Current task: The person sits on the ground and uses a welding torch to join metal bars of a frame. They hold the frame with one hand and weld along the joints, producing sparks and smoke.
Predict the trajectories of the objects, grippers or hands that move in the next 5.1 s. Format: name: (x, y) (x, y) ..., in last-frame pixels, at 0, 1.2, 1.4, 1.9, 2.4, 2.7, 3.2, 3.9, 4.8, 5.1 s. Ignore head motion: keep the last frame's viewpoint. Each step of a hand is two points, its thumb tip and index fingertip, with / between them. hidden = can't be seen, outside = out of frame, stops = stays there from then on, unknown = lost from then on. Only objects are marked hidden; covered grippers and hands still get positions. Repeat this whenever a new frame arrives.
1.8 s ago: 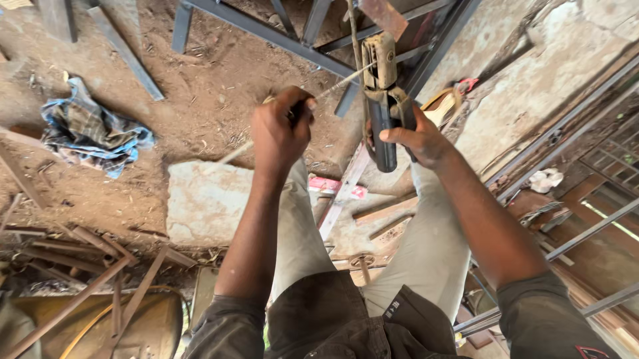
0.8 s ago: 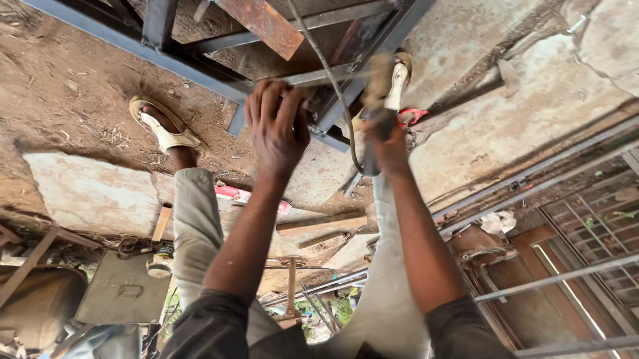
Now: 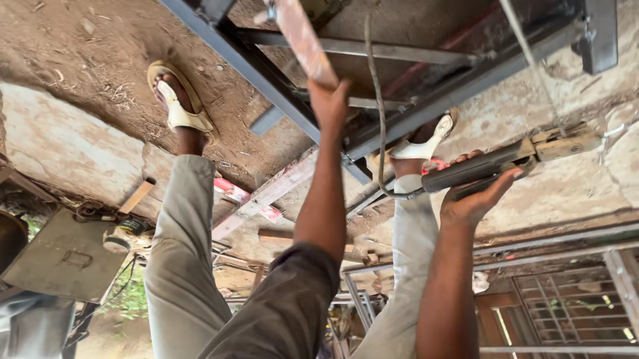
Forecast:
welding electrode holder with black handle: (514, 157) (485, 131) (460, 143) (388, 171) (365, 136) (354, 132) (354, 132) (357, 134) (353, 142) (353, 142)
thin pale welding rod: (527, 55) (421, 29) (407, 36) (336, 67) (317, 38) (306, 34) (303, 33) (304, 29) (308, 45) (311, 51)
rusty flat metal bar: (304, 40) (293, 54) (298, 50) (295, 44) (306, 38) (307, 35) (307, 34) (306, 30) (307, 33) (307, 39)
left hand: (347, 77)/(316, 71) (326, 95)/(323, 106) (330, 93)/(329, 108) (322, 87)/(316, 91) (334, 86)/(329, 91) (333, 86)/(329, 90) (334, 86)/(330, 91) (336, 86)/(331, 89) stops
right hand: (523, 173)/(495, 147) (461, 155)/(478, 124) (416, 168)/(458, 129) (350, 187)/(381, 145) (328, 161)/(363, 127) (320, 158)/(356, 118) (320, 159)/(352, 119) (327, 163)/(356, 122) (321, 166)/(354, 129) (322, 167)/(355, 129)

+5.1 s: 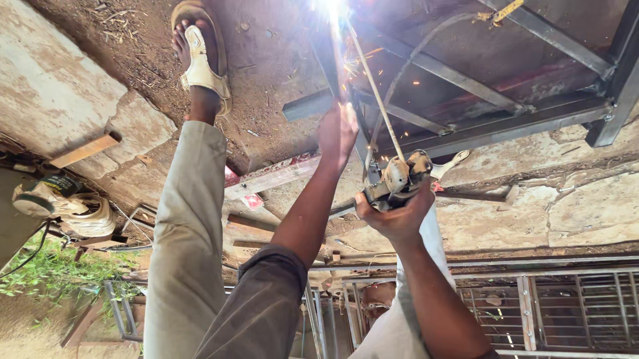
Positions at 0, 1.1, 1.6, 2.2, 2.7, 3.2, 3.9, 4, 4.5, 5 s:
welding electrode holder with black handle: (397, 179) (398, 176) (405, 187) (403, 207) (399, 205) (400, 201) (396, 196) stops
thin pale welding rod: (373, 84) (374, 76) (383, 79) (375, 103) (370, 111) (371, 108) (370, 111) (368, 110) (368, 107) (366, 103)
rusty flat metal bar: (338, 55) (338, 52) (337, 51) (335, 57) (336, 61) (334, 64) (334, 68) (332, 68) (334, 68) (330, 59)
right hand: (359, 197)/(401, 168) (361, 194)/(399, 166) (361, 199)/(394, 177) (366, 219)/(400, 195) (363, 217)/(396, 194) (364, 215)/(399, 189) (363, 214)/(400, 182) stops

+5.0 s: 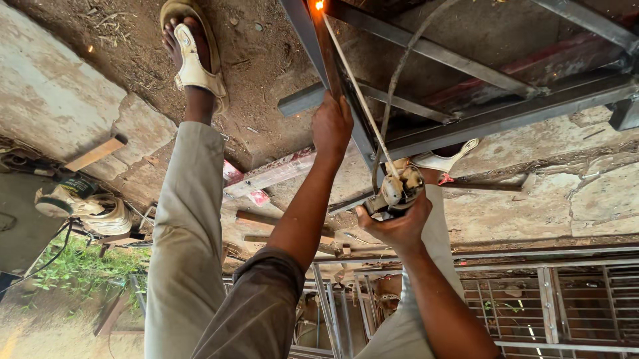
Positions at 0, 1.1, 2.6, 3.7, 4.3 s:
welding electrode holder with black handle: (393, 192) (394, 193) (395, 192) (479, 155) (508, 155)
thin pale welding rod: (360, 96) (364, 100) (362, 96) (419, 61) (473, 42)
rusty flat metal bar: (326, 48) (331, 60) (326, 54) (331, 25) (331, 19)
left hand: (344, 97)/(335, 99) (343, 103)/(336, 101) (341, 105)/(333, 106) (349, 104)/(340, 105) (351, 110)/(345, 110)
right hand: (360, 208)/(395, 177) (359, 212)/(393, 184) (361, 209)/(392, 183) (448, 166)/(454, 150) (504, 158)/(483, 148)

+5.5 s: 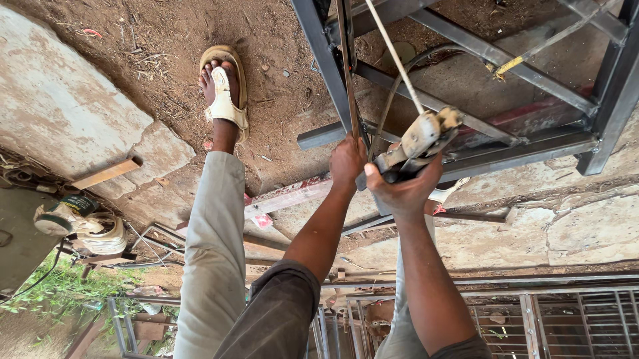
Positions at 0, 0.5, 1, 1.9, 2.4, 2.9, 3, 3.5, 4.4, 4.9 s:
welding electrode holder with black handle: (414, 145) (416, 140) (457, 126) (418, 133) (417, 133) (422, 138) (418, 138) (413, 132) (410, 128) (409, 137)
thin pale welding rod: (389, 45) (388, 46) (428, 40) (391, 43) (390, 43) (402, 49) (394, 48) (387, 41) (384, 37) (381, 41)
right hand: (373, 168)/(411, 137) (373, 166)/(411, 137) (422, 149)/(437, 127) (377, 161)/(421, 129) (375, 160)/(414, 131) (376, 162)/(417, 132) (374, 164)/(414, 134) (372, 160)/(412, 131) (369, 157)/(411, 122) (369, 159)/(403, 123)

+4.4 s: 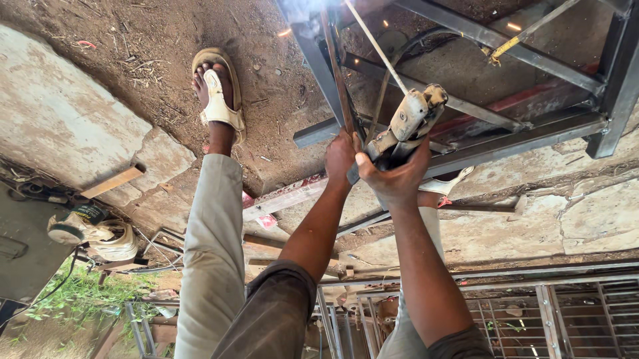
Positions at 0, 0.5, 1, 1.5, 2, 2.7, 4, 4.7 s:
welding electrode holder with black handle: (401, 128) (401, 137) (400, 132) (392, 130) (390, 131) (394, 130) (392, 161) (392, 160)
thin pale welding rod: (371, 38) (368, 42) (364, 31) (356, 44) (351, 39) (360, 36) (364, 82) (363, 77)
rusty flat metal bar: (336, 66) (338, 56) (331, 43) (330, 47) (326, 41) (329, 36) (338, 67) (331, 44)
right hand: (362, 157)/(403, 121) (362, 160)/(395, 123) (362, 160)/(397, 123) (357, 160)/(387, 121) (354, 163)/(387, 125) (356, 163)/(390, 120) (360, 185)/(390, 153) (358, 184)/(391, 152)

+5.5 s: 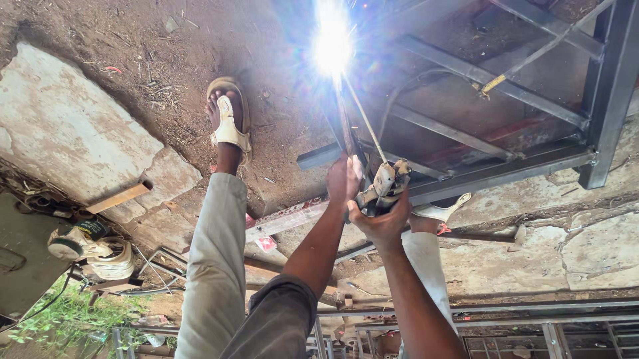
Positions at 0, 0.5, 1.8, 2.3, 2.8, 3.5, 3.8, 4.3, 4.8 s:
rusty flat metal bar: (339, 95) (331, 78) (333, 80) (340, 100) (336, 81) (343, 102) (337, 81) (337, 83) (339, 91)

